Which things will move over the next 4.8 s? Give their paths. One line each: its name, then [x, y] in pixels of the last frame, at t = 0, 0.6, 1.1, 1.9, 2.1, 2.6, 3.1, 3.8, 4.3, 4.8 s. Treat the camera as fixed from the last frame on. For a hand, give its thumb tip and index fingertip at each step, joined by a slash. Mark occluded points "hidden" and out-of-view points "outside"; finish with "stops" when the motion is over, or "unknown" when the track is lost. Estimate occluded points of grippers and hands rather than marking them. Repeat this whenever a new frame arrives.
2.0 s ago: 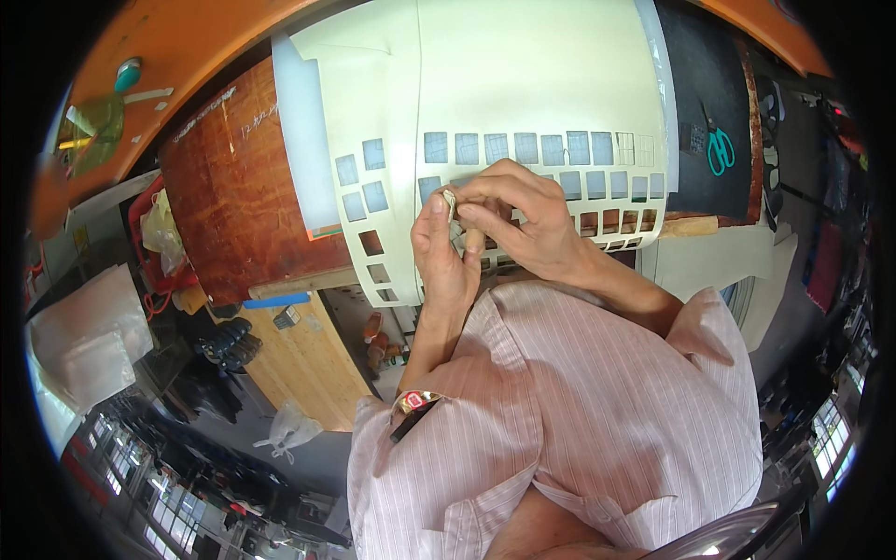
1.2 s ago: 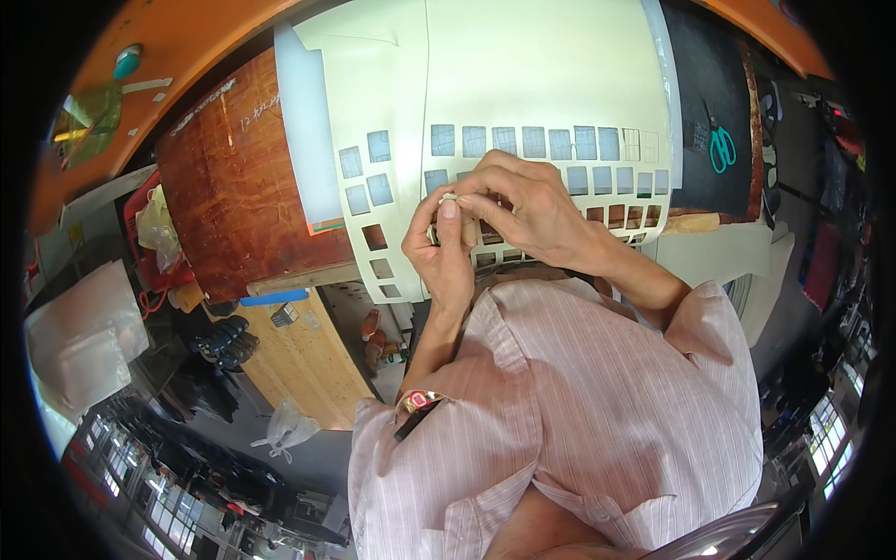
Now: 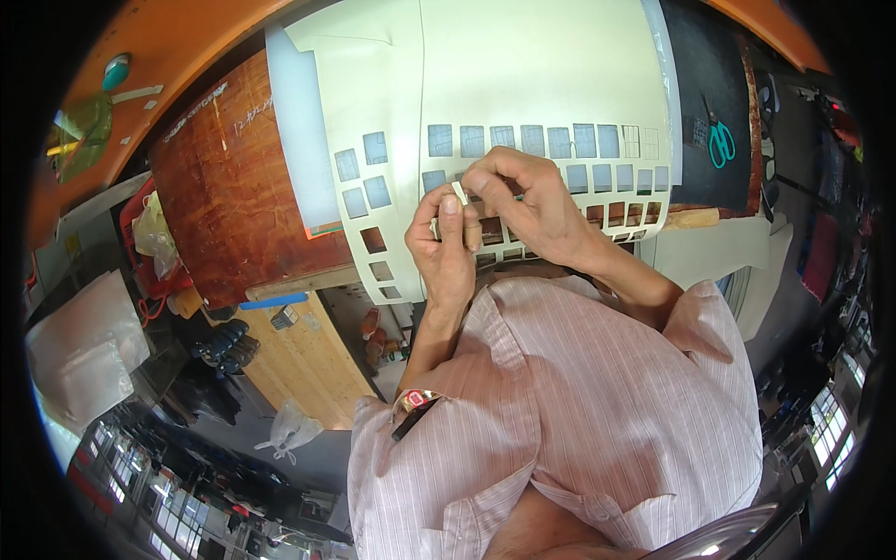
stack of small cream cut pieces: [459, 193] [465, 205] [428, 213] [452, 226] [454, 219] [459, 217] [441, 223] [361, 247] [326, 259] hidden
left hand: [448, 197]/[463, 185] [451, 199]/[474, 201] [413, 198]/[429, 207] [437, 207]/[458, 226] [439, 205]/[466, 209] [442, 204]/[467, 217] [416, 195]/[442, 194] [380, 193]/[386, 188] [303, 250]/[314, 251] [300, 274]/[318, 273]
right hand: [469, 185]/[468, 190] [490, 157]/[497, 174] [474, 285]/[481, 272] [474, 176]/[478, 184] [462, 215]/[461, 200] [473, 171]/[471, 190] [461, 224]/[451, 214] [345, 218]/[347, 204] [66, 393]/[60, 422] unknown

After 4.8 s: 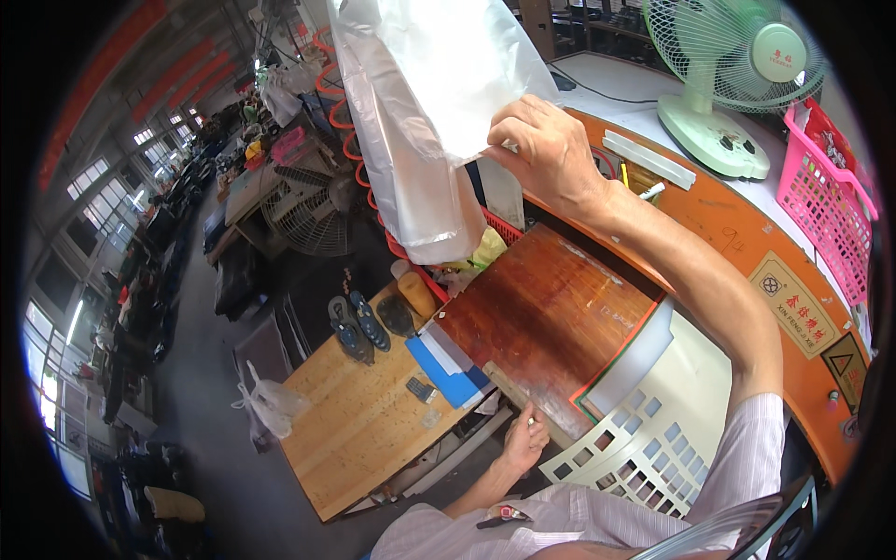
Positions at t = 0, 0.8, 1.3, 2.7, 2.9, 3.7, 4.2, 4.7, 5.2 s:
clear plastic bag: [448, 98] [432, 308] [375, 397] [381, 423] [384, 430] [377, 420] [378, 421] [373, 416] [370, 419]
left hand: [526, 402]/[539, 416] [456, 398]/[473, 418] [413, 427]/[421, 427] [390, 438]/[393, 439] [367, 425]/[370, 426] [394, 446]/[395, 442] [393, 445]/[395, 443] [394, 451]/[392, 440] [403, 445]/[405, 436]
right hand: [490, 146]/[498, 138] [494, 440]/[490, 432] [409, 465]/[418, 458] [420, 464]/[416, 450] [420, 460]/[418, 448] [402, 425]/[409, 416] [397, 435]/[402, 436] [418, 417]/[425, 415] [427, 430]/[429, 429]

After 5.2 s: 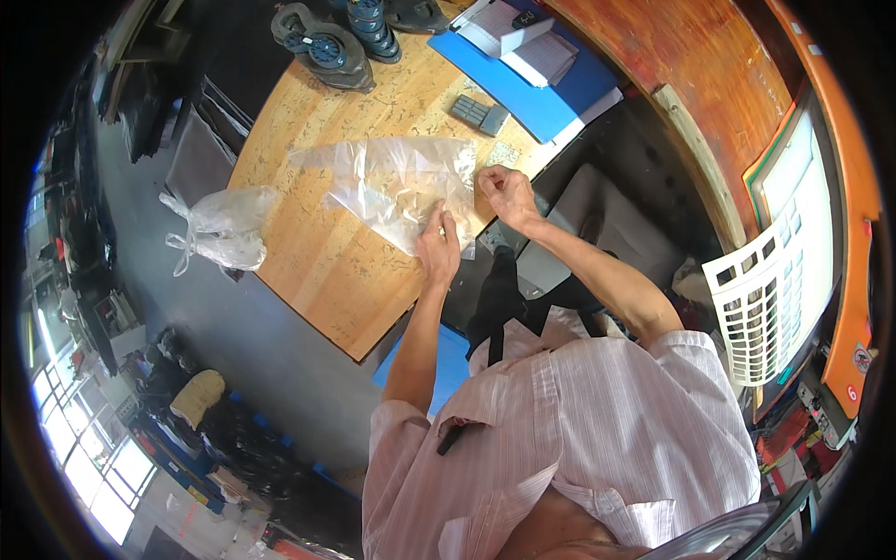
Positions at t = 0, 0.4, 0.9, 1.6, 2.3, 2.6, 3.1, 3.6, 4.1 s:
clear plastic bag: [399, 189] [408, 191] [413, 191] [417, 197] [417, 197] [417, 197] [410, 194] [399, 197] [400, 195]
black marker pen: [449, 438] [449, 438] [460, 441] [489, 217] [540, 251] [557, 273] [499, 183] [434, 173] [446, 178]
left hand: [447, 213]/[443, 197] [468, 204]/[465, 189] [485, 205]/[483, 192] [463, 210]/[485, 226] [517, 277]/[500, 284] [538, 300]/[519, 313] [455, 228]/[454, 236] [464, 214]/[459, 222] [460, 215]/[456, 218]
right hand: [485, 182]/[483, 180] [494, 193]/[485, 173] [473, 450]/[454, 433] [482, 220]/[490, 236] [536, 242]/[543, 248] [547, 259]/[551, 274] [491, 186]/[491, 185] [420, 178]/[430, 171] [430, 183]/[440, 179]

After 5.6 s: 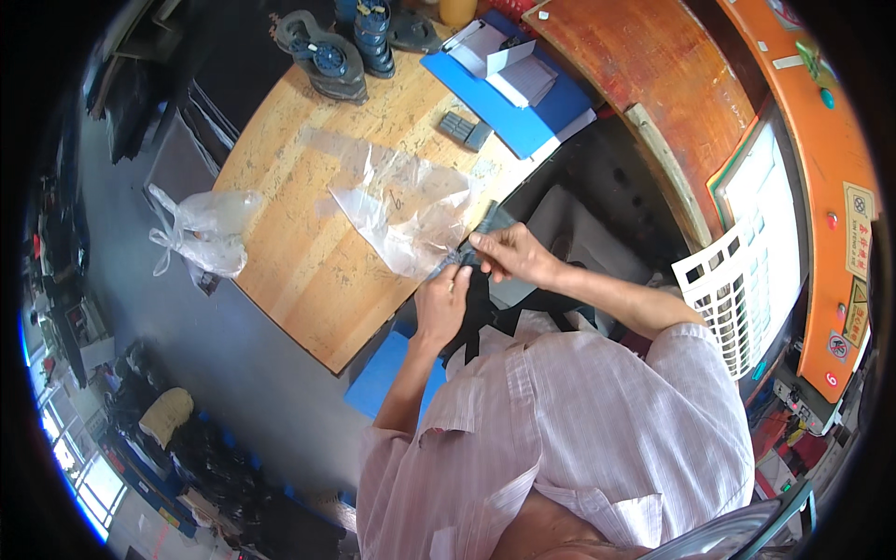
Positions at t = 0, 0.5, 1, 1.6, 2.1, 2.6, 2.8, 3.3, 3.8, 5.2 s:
stack of small cream cut pieces: hidden hidden hidden hidden hidden hidden hidden [437, 274] [427, 279] [422, 286]
clear plastic bag: [406, 207] [406, 207] [406, 207] [406, 216] [424, 234] [480, 234] [499, 208] [466, 214] [469, 210] [468, 233]
black marker pen: [480, 234] [456, 256] [447, 461] [413, 458] stops
left hand: [466, 270]/[459, 281] [421, 271]/[439, 283] [397, 277]/[415, 278] [401, 321]/[423, 320] [414, 242]/[433, 250] [457, 240]/[469, 253] [453, 238]/[461, 262] [458, 247]/[452, 271] [448, 254]/[449, 268] [436, 262]/[443, 278]
right hand: [472, 247]/[486, 263] [456, 272]/[449, 256] [452, 476]/[444, 457] [363, 175]/[354, 166] [444, 258]/[440, 241] [474, 266]/[468, 227] [486, 272]/[492, 233] [481, 262]/[478, 266] [473, 264]/[473, 272] [462, 266]/[461, 270]

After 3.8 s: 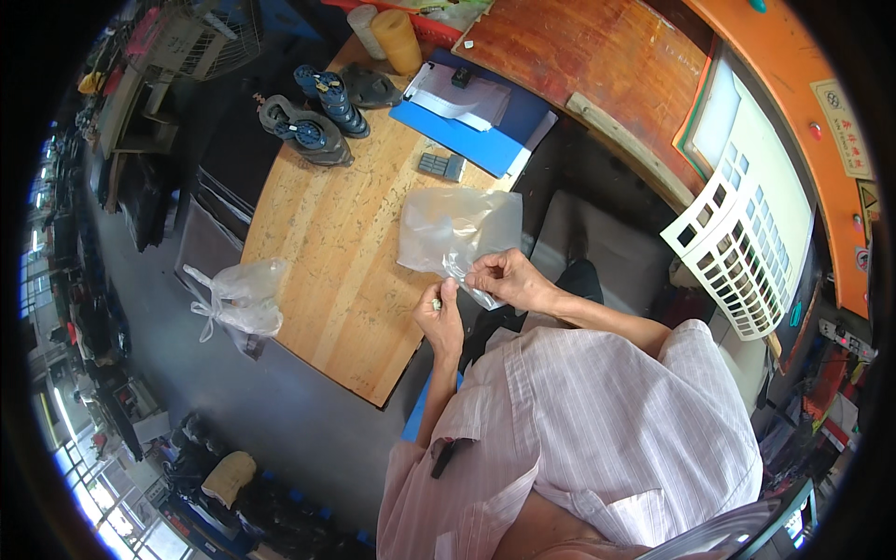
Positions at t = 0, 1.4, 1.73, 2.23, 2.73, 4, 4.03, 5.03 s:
stack of small cream cut pieces: [435, 304] [433, 311] [423, 325] hidden hidden hidden hidden hidden
clear plastic bag: [459, 235] [464, 256] [455, 259] [440, 285] [423, 288] [427, 226] [427, 229] [416, 228]
left hand: [448, 277]/[454, 290] [440, 288]/[451, 300] [426, 302]/[439, 313] [382, 329]/[389, 325] [434, 280]/[448, 285] [416, 231]/[403, 205] [412, 228]/[400, 202] [376, 226]/[372, 219]
right hand: [467, 281]/[471, 288] [461, 285]/[463, 289] [480, 237]/[473, 245] [472, 237]/[473, 248] [445, 267]/[443, 268] [443, 195]/[451, 184] [441, 208]/[443, 195] [455, 234]/[450, 221]

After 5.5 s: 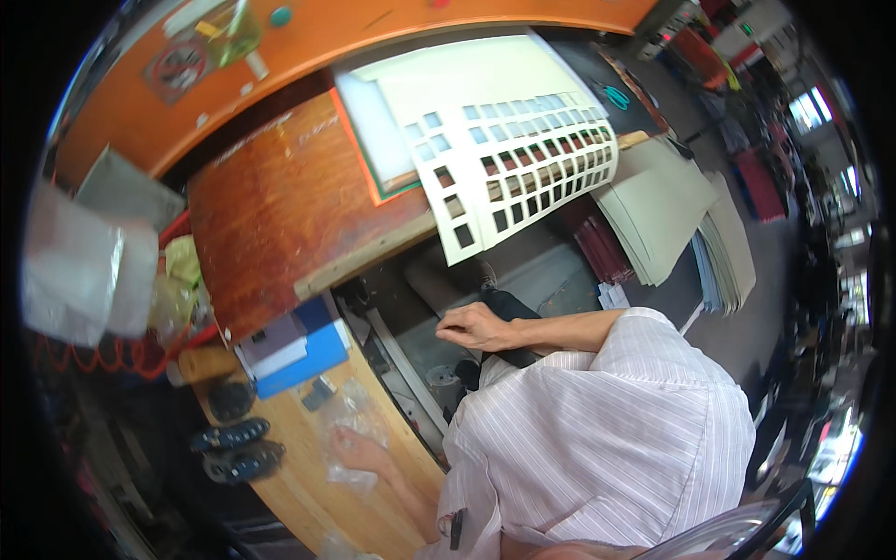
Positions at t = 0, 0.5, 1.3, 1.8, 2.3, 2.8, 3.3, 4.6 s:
black rectangular cutting die: hidden [602, 90] [597, 77] [542, 37] [483, 69] [456, 99] [406, 131] [378, 132]
cream sheet with rectangular cutouts: [490, 119] [483, 132] [463, 152] [460, 152] [481, 141] [480, 124] [481, 127] [488, 129]
large reddish-brown wooden board: [280, 210] [280, 210] [280, 210] [280, 210] [280, 210] [280, 210] [280, 210] [287, 182]
left hand: [342, 428]/[334, 425] [409, 249]/[385, 238] [398, 215]/[403, 234] [401, 228]/[405, 241] [413, 218]/[418, 233] [420, 214]/[426, 228] [433, 222]/[436, 230] [403, 205]/[406, 214]
right hand: [442, 333]/[442, 330] [589, 139]/[596, 133] [590, 91]/[584, 83] [549, 43]/[518, 44] [490, 62]/[463, 81] [453, 109]/[453, 91] [412, 143]/[394, 116] [559, 97]/[568, 86]

